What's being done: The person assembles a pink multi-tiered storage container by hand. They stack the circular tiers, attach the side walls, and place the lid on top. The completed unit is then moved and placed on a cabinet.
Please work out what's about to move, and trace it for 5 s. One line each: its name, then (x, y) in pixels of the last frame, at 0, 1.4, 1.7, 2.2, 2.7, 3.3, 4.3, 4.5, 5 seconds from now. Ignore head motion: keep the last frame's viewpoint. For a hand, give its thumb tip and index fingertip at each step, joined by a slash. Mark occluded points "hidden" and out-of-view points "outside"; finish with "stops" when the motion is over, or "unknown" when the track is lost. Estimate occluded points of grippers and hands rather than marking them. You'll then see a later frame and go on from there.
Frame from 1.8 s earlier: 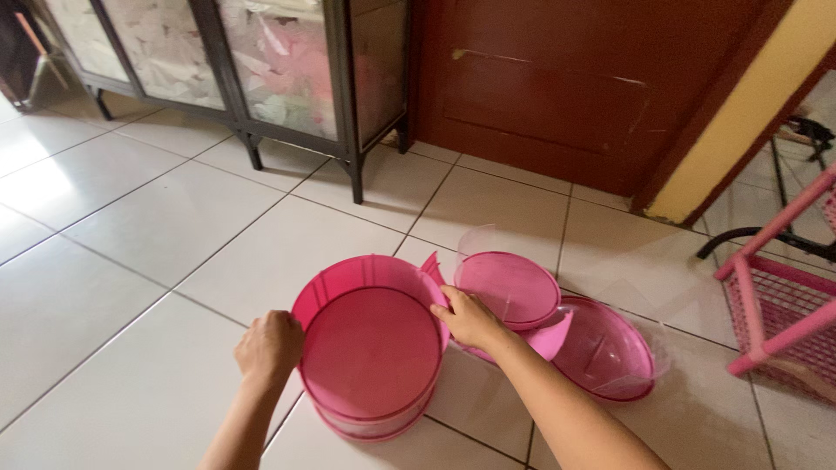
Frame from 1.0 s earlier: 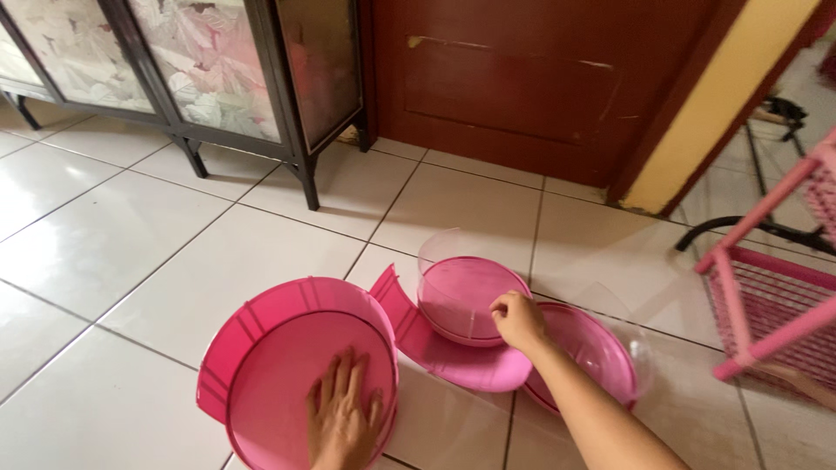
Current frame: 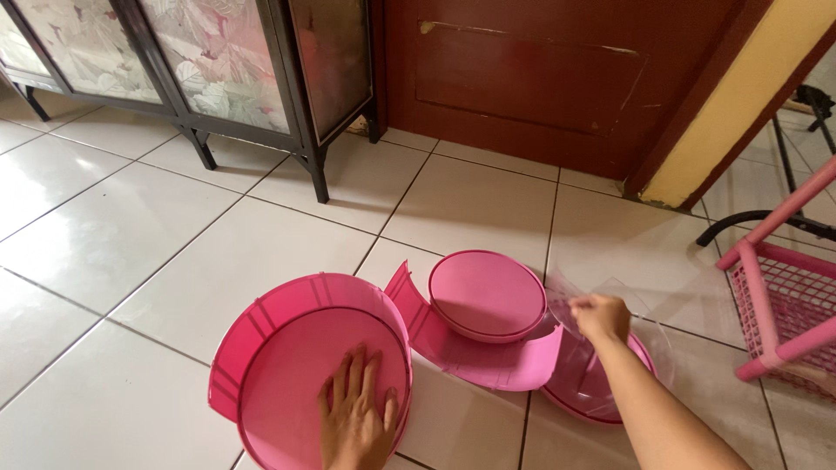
pink tiered round container: (313, 376) (305, 396) outside stops
pink round flat tray: (487, 295) (493, 260) (498, 246) (336, 348) (331, 340) (367, 361) (359, 357) (362, 371) (343, 338)
clear curved plastic panel: (570, 308) hidden (568, 329) stops
left hand: (391, 391)/(374, 348) (404, 382)/(382, 345) (367, 330)/(361, 308) (260, 322)/(285, 306) (252, 338)/(263, 292) (296, 358)/(280, 319) (268, 372)/(271, 331) (268, 365)/(271, 348) (257, 334)/(266, 345)
right hand: (576, 311)/(573, 305) (551, 213)/(561, 210) (578, 182)/(582, 182) (408, 397)/(380, 380) (443, 306)/(434, 289) (461, 334)/(470, 313) (480, 336)/(467, 300) (469, 335)/(466, 312) (440, 306)/(440, 288)

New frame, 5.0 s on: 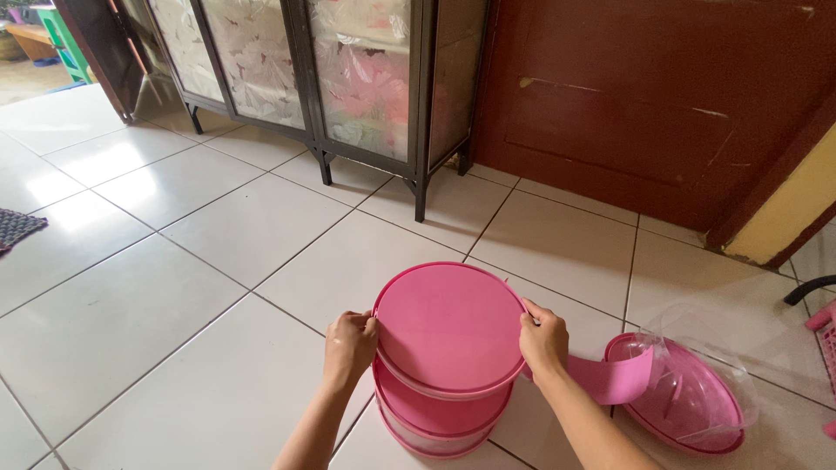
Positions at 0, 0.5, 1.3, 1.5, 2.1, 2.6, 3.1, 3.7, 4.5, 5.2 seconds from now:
pink round flat tray: (449, 328) (450, 333) (453, 349) (454, 350) (457, 352) (457, 357) (459, 356) (455, 358) (454, 365) (452, 368)
left hand: (371, 317)/(374, 328) (370, 324)/(373, 336) (380, 347)/(383, 337) (376, 324)/(377, 332) (373, 327)/(377, 334) (371, 337)/(378, 337) (372, 339)/(379, 337) (372, 327)/(376, 324) (374, 322)/(382, 328) (375, 322)/(377, 325)
right hand: (526, 317)/(524, 302) (529, 325)/(526, 307) (529, 320)/(524, 308) (530, 318)/(525, 308) (532, 320)/(524, 316) (530, 321)/(520, 317) (531, 317)/(520, 315) (534, 325)/(526, 323) (530, 329)/(521, 330) (526, 338)/(518, 339)

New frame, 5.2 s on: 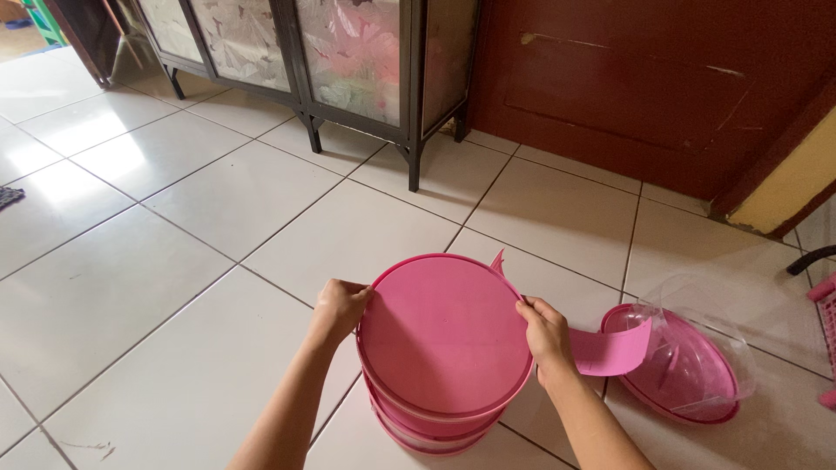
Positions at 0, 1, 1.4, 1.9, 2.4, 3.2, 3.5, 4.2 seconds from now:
pink tiered round container: (431, 431) (431, 431) (431, 431) (431, 431) (431, 431) (431, 431) (431, 431) (421, 406)
pink round flat tray: (445, 336) (439, 335) (442, 332) (438, 331) (435, 336) (438, 336) (439, 336) (435, 317)
left hand: (368, 289)/(370, 293) (375, 280)/(376, 279) (378, 281)/(377, 277) (387, 325)/(381, 314) (382, 325)/(379, 318) (392, 332)/(383, 318) (395, 336)/(389, 321) (376, 294)/(368, 296)
right hand: (521, 306)/(512, 307) (501, 288)/(491, 276) (501, 281)/(491, 271) (472, 305)/(495, 270) (497, 304)/(501, 290) (506, 304)/(505, 283) (504, 296)/(502, 280) (521, 289)/(487, 289)

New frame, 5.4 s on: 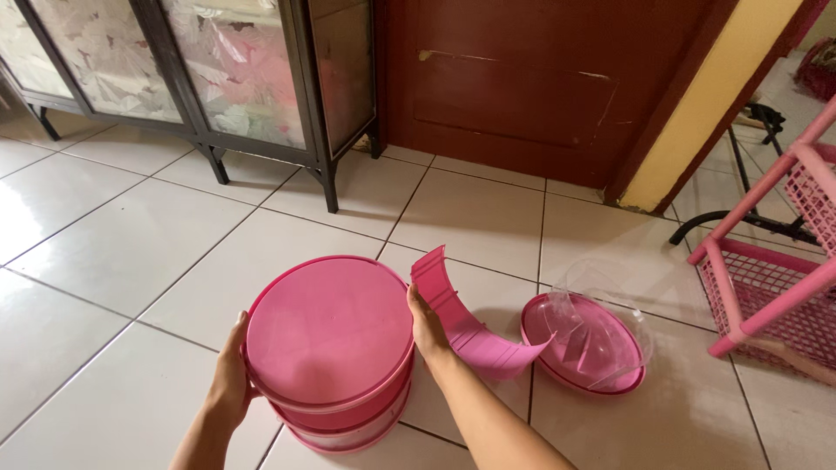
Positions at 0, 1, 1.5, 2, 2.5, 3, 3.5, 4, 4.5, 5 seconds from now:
pink tiered round container: (337, 420) (342, 419) (342, 419) (342, 419) (342, 419) (342, 419) (345, 416) (350, 427) (346, 433) (350, 440)
pink round flat tray: (330, 332) (324, 344) (324, 344) (324, 344) (324, 344) (314, 339) (318, 338) stops
left hand: (243, 316)/(268, 322) (375, 335)/(353, 301) (368, 322)/(354, 297) (355, 415)/(360, 328) (295, 388)/(266, 313) (288, 390)/(248, 320) (281, 369)/(263, 327) (287, 381)/(266, 315) (292, 379)/(266, 312) (287, 408)/(272, 331)
right hand: (412, 287)/(409, 282) (565, 331)/(567, 335) (520, 355)/(518, 356) (528, 355)/(522, 356) (535, 343)/(560, 348) (403, 333)/(417, 305) (400, 330)/(423, 302) (403, 294)/(409, 279) (411, 285)/(400, 275) (419, 284)/(403, 277)

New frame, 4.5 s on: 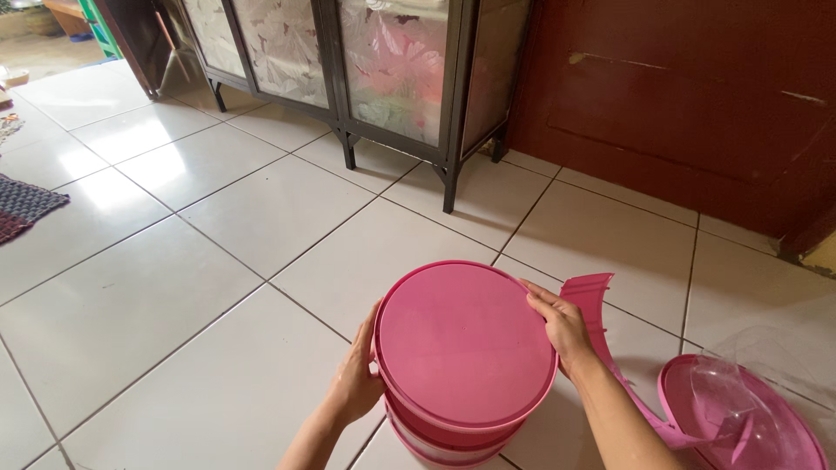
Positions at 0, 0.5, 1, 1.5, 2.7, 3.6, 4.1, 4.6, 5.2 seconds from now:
pink tiered round container: (447, 443) (477, 408) stops
pink round flat tray: (465, 345) (473, 349) (467, 351) (463, 349) (470, 360) (480, 364) (508, 363) (625, 226) (563, 241)
clear curved plastic panel: (813, 415) (813, 415) (813, 415) (813, 415) (813, 415) (813, 415) (813, 415) (813, 415) (799, 455)
left hand: (396, 369)/(383, 295) (395, 399)/(383, 315) (390, 354)/(383, 318) (363, 338)/(367, 313) (367, 350)/(377, 323) (376, 356)/(387, 330) (375, 360)/(382, 330) (470, 237)/(444, 218) (448, 261)/(426, 236)
right hand: (530, 299)/(517, 285) (544, 301)/(523, 288) (544, 313)/(531, 300) (521, 297)/(517, 277) (533, 317)/(542, 302) (554, 316)/(548, 307) (569, 303)/(564, 283) (724, 362)/(718, 340) (785, 459)/(826, 446)

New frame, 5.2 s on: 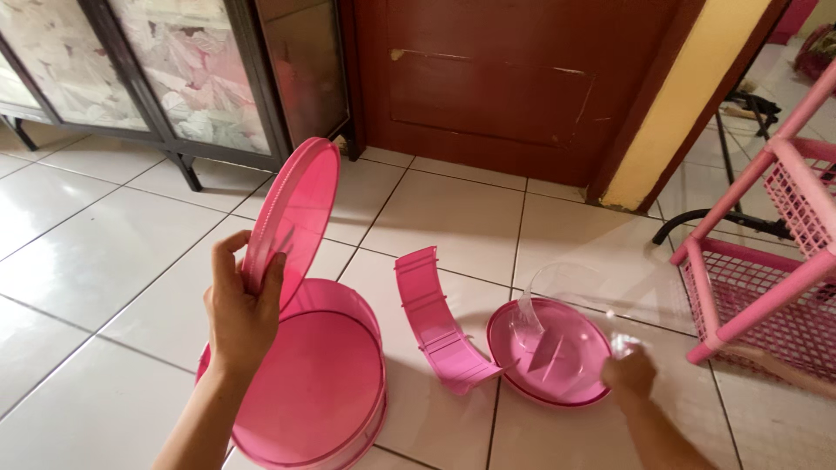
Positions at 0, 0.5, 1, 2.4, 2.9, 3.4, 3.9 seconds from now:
pink round flat tray: (293, 225) (218, 236) (158, 261) (188, 283) (190, 281) (139, 246) (335, 305)
clear curved plastic panel: (623, 347) (544, 243) (388, 341) (310, 395) (304, 406) stops
left hand: (276, 258)/(250, 239) (194, 261)/(160, 251) (145, 285)/(114, 278) (177, 304)/(149, 294) (178, 301)/(150, 292) (100, 287)/(72, 281) (259, 316)/(249, 303)
right hand: (617, 353)/(642, 335) (577, 264)/(580, 238) (410, 332)/(402, 306) (375, 378)/(377, 368) (355, 409)/(364, 405) (352, 347)/(350, 319) (397, 300)/(414, 277)

